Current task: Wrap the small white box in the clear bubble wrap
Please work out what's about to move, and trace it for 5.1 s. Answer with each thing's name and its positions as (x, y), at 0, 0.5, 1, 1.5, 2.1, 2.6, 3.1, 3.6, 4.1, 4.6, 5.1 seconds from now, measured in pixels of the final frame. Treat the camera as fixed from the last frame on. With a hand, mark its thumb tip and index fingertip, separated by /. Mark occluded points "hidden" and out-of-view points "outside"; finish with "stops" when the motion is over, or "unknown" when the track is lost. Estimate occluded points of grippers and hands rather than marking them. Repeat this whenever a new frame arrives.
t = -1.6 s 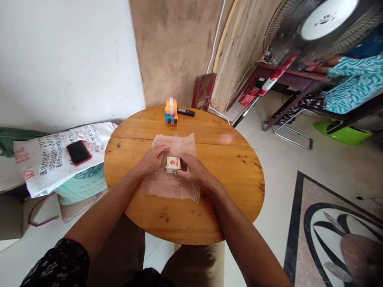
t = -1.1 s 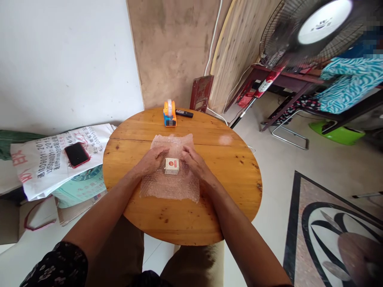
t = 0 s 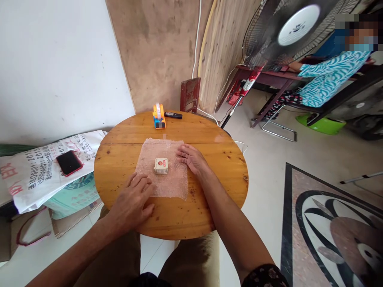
clear bubble wrap sheet: (162, 168) (163, 165) (164, 158) (164, 160) (166, 162) (165, 162) (166, 162) (165, 163) (164, 160) stops
left hand: (149, 202)/(156, 192) (154, 180)/(157, 181) (154, 168)/(155, 168) (159, 165)/(157, 166) (161, 167)/(160, 168) (161, 167)/(159, 168) (160, 167)/(160, 169) (160, 166)/(159, 168) (161, 164)/(161, 162) (151, 167)/(152, 160) (143, 168)/(138, 165)
right hand: (180, 147)/(182, 146) (174, 155)/(171, 152) (172, 152)/(167, 158) (176, 147)/(166, 157) (169, 167)/(174, 168) (169, 168)/(176, 169) (168, 167)/(176, 168) (169, 165)/(174, 164) (161, 174)/(161, 172) (160, 177)/(156, 168) (160, 177)/(156, 168)

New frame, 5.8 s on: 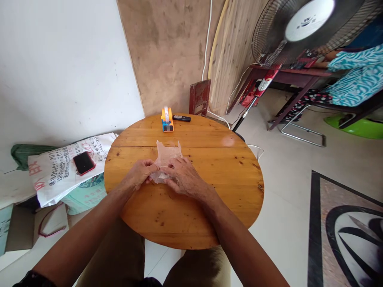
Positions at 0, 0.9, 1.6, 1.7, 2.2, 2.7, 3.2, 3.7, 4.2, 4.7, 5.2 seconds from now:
small white box with red logo: (163, 175) (171, 174) (175, 173) (174, 173) (172, 174) (173, 174) (173, 173) (173, 173) (171, 173) (169, 175) (170, 176)
clear bubble wrap sheet: (168, 162) (172, 161) (177, 166) (177, 166) (180, 168) (179, 168) (178, 166) (177, 167) (174, 166) (171, 163) (171, 164)
left hand: (161, 167)/(155, 169) (165, 175)/(164, 179) (167, 174)/(168, 172) stops
right hand: (166, 181)/(161, 172) (167, 181)/(164, 166) (179, 159)/(170, 155) (179, 157)/(169, 154) (181, 145)/(173, 140) (191, 170)/(199, 162) (186, 174)/(198, 164) (186, 176)/(193, 176) (179, 171)/(184, 177) (172, 167)/(168, 177) (173, 174)/(165, 173)

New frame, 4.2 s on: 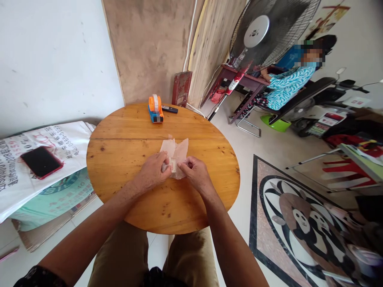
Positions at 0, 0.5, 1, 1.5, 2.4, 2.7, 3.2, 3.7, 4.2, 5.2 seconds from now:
left hand: (169, 166)/(168, 165) (168, 167)/(168, 166) (166, 166)/(168, 165) (165, 168)/(167, 167) (167, 170)/(176, 154) (167, 171)/(177, 162) (168, 171)/(178, 162) (168, 171)/(177, 162) (169, 170)/(174, 163) (164, 168)/(163, 160)
right hand: (179, 163)/(184, 169) (174, 160)/(171, 170) (175, 167)/(165, 167) (185, 142)/(180, 138) (169, 142)/(166, 141) (172, 137)/(175, 139) (169, 143)/(174, 144) (167, 142)/(169, 143) (166, 139)/(168, 142) (169, 142)/(173, 146)

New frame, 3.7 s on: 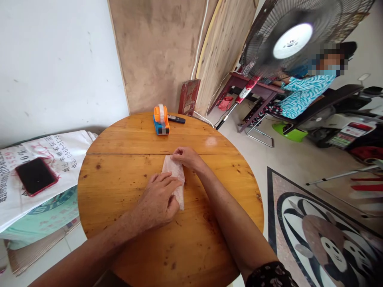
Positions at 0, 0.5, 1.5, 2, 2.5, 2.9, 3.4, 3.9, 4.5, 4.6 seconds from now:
small white box with red logo: hidden hidden (171, 194) (172, 200) (168, 203) (172, 198) (174, 187) (176, 185) (174, 189) (174, 190)
clear bubble wrap sheet: (175, 179) (174, 178) (174, 185) (173, 200) (171, 202) (172, 198) (174, 183) (176, 182) (174, 186) (175, 187)
left hand: (171, 198)/(183, 186) (173, 198)/(179, 187) (167, 194)/(166, 183) (171, 197)/(172, 189) (160, 205)/(168, 192) (168, 198)/(172, 186) (174, 177)/(173, 177) (178, 178)/(176, 171) (179, 184)/(181, 174) (180, 186)/(181, 174)
right hand: (172, 157)/(174, 158) (170, 154)/(172, 157) (174, 166)/(179, 170) (176, 211)/(171, 212) (173, 217)/(167, 219) (181, 197)/(176, 199) (179, 168)/(177, 170) (177, 186)/(175, 158) (180, 170)/(178, 160) (180, 169)/(180, 161)

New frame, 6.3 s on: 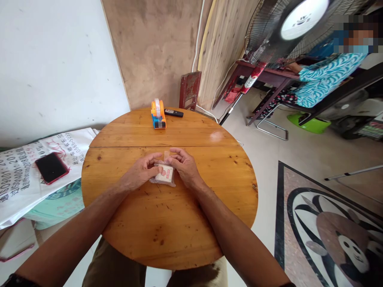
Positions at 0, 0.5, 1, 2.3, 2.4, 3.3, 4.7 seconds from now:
left hand: (165, 169)/(164, 155) (164, 171)/(169, 162) (164, 169)/(166, 160) (160, 167)/(163, 167) (161, 167)/(162, 167) (159, 163)/(159, 155) (161, 176)/(166, 170)
right hand: (167, 158)/(170, 151) (169, 156)/(168, 165) (168, 157)/(170, 161) (167, 170)/(163, 172) (168, 174)/(162, 173) (173, 180)/(170, 154) (177, 178)/(180, 173)

